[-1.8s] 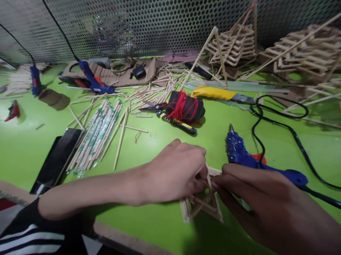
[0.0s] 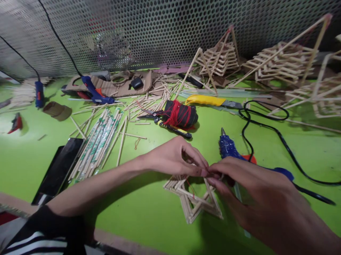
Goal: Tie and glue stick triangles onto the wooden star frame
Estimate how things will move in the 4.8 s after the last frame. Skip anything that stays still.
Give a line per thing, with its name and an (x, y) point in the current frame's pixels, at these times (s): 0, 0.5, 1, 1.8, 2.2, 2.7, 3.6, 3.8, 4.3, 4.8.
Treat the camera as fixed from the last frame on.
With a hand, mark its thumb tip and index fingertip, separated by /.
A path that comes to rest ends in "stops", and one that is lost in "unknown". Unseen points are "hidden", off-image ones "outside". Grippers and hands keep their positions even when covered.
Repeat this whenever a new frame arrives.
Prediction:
wooden stick star frame: (194, 191) (193, 191) (191, 186) (199, 200) (199, 199) (200, 198) (198, 198) (196, 198) stops
left hand: (210, 180)/(211, 177) (206, 176)/(210, 175) (201, 166)/(208, 169) (201, 180)/(204, 184) (200, 179)/(204, 185) (205, 182)/(205, 190) (204, 182)/(206, 185) (202, 181)/(205, 185) stops
right hand: (214, 177)/(208, 176) (218, 175)/(208, 174) (211, 175)/(208, 175) (216, 191)/(212, 192) (213, 184)/(212, 185) (210, 180)/(211, 183) (212, 183)/(208, 184) (211, 184)/(206, 185) stops

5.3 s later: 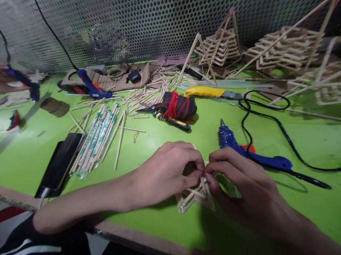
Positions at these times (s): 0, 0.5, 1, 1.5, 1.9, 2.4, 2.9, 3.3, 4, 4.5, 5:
left hand: (199, 172)/(203, 176) (200, 172)/(201, 172) (201, 172)/(201, 174) (195, 172)/(202, 178) (195, 172)/(194, 181) (199, 168)/(202, 176) (200, 168)/(203, 177) (183, 170)/(193, 180) (186, 171)/(190, 182) (194, 172)/(202, 181) (182, 171)/(192, 184)
right hand: (209, 174)/(206, 174) (212, 171)/(206, 171) (208, 172)/(203, 172) (211, 176)/(208, 176) (211, 175)/(207, 175) (213, 172)/(207, 169) (210, 177)/(206, 176) (208, 174)/(205, 176) (207, 175)/(207, 182) (207, 175)/(210, 183) (206, 177)/(209, 185)

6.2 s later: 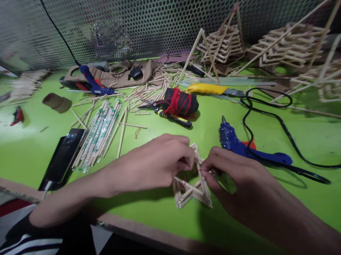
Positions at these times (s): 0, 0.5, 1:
left hand: (182, 165)/(186, 175) (179, 182)/(189, 175) (160, 183)/(179, 169)
right hand: (206, 167)/(205, 176) (204, 169)/(202, 176) (217, 176)/(204, 179)

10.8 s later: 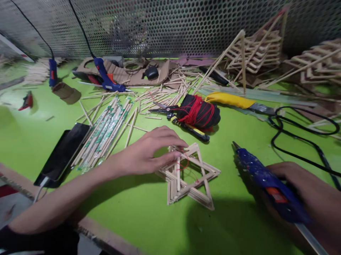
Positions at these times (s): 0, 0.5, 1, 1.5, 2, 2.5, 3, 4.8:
wooden stick star frame: (189, 175) (190, 176) (190, 176) (190, 176) (190, 177) (194, 178) (192, 178) (200, 182)
blue hot glue gun: (268, 186) (277, 188) (269, 189) (271, 187) (270, 190) (286, 202) (282, 202) (299, 186)
left hand: (181, 156)/(191, 151) (180, 157)/(185, 157) (168, 152)/(172, 150) (160, 172)/(167, 173) (158, 176)/(157, 175) (185, 176)/(182, 178) (177, 178)/(178, 180) (153, 144)/(161, 145)
right hand: (272, 196)/(263, 181) (266, 196)/(267, 186) (263, 195)/(265, 187) (270, 196)/(265, 185) (275, 195)/(263, 185) (275, 195)/(267, 188) (275, 194)/(266, 187) (281, 182)/(274, 163)

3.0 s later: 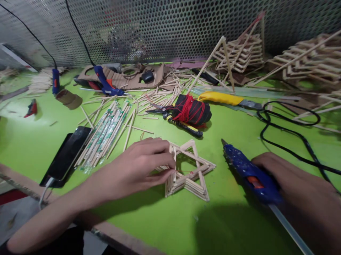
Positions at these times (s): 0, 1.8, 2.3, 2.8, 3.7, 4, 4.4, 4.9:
wooden stick star frame: (186, 170) (194, 173) stops
blue hot glue gun: (251, 175) (273, 166) (270, 172) (270, 159) stops
small orange twist tie: (142, 136) hidden (143, 138) (211, 139) (227, 132) (227, 135) (223, 136) (222, 131)
left hand: (172, 170)/(173, 172) (150, 141)/(157, 142) (142, 141)/(143, 143) (204, 142)/(204, 129) (217, 142)/(222, 134) (216, 145)/(219, 137) (217, 141)/(220, 138) (221, 140)/(217, 131)
right hand: (263, 181)/(255, 176) (271, 171)/(264, 154) (284, 175)/(262, 153) unknown

